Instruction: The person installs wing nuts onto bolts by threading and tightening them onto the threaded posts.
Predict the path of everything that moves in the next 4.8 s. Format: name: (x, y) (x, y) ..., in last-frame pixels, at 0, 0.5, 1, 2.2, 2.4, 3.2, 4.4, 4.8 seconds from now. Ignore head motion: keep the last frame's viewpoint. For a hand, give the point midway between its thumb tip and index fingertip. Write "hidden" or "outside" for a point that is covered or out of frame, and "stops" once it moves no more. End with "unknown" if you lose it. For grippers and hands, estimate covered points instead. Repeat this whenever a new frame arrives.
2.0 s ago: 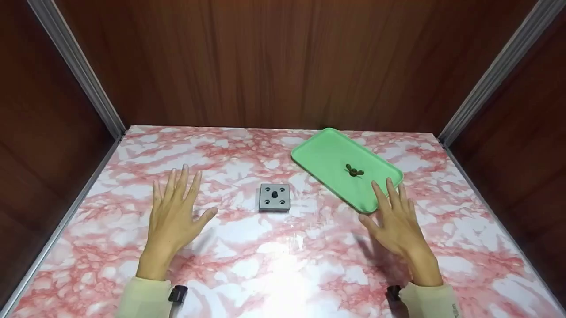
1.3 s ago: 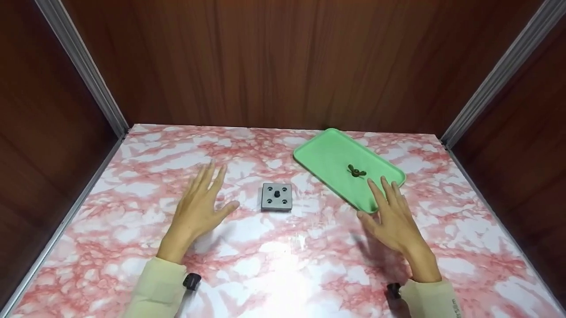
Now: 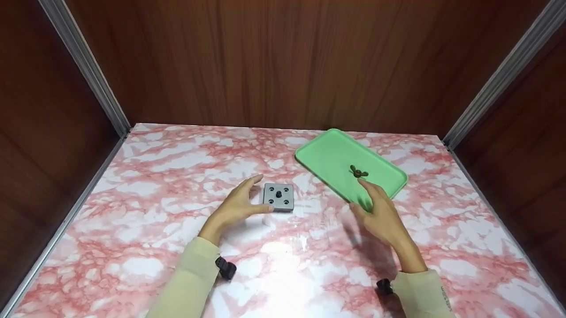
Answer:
right hand: (359, 187) (359, 186) (357, 184) (364, 175) (364, 174) (365, 172) (362, 167) (361, 167)

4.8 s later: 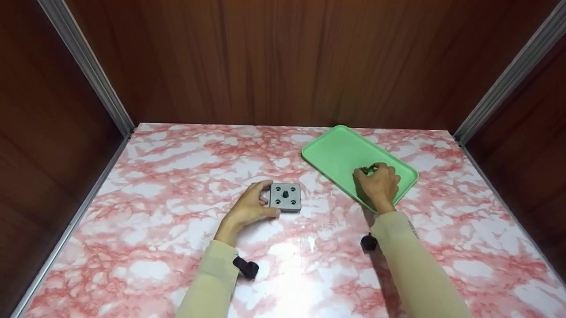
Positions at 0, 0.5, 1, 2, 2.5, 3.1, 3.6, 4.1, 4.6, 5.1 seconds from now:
dark metal wing nut: (367, 170) (370, 170) (365, 164) (326, 167) (317, 170) (303, 180) (293, 189) stops
right hand: (370, 165) (372, 164) (368, 159) (329, 162) (321, 166) (306, 175) (296, 183) (294, 186) stops

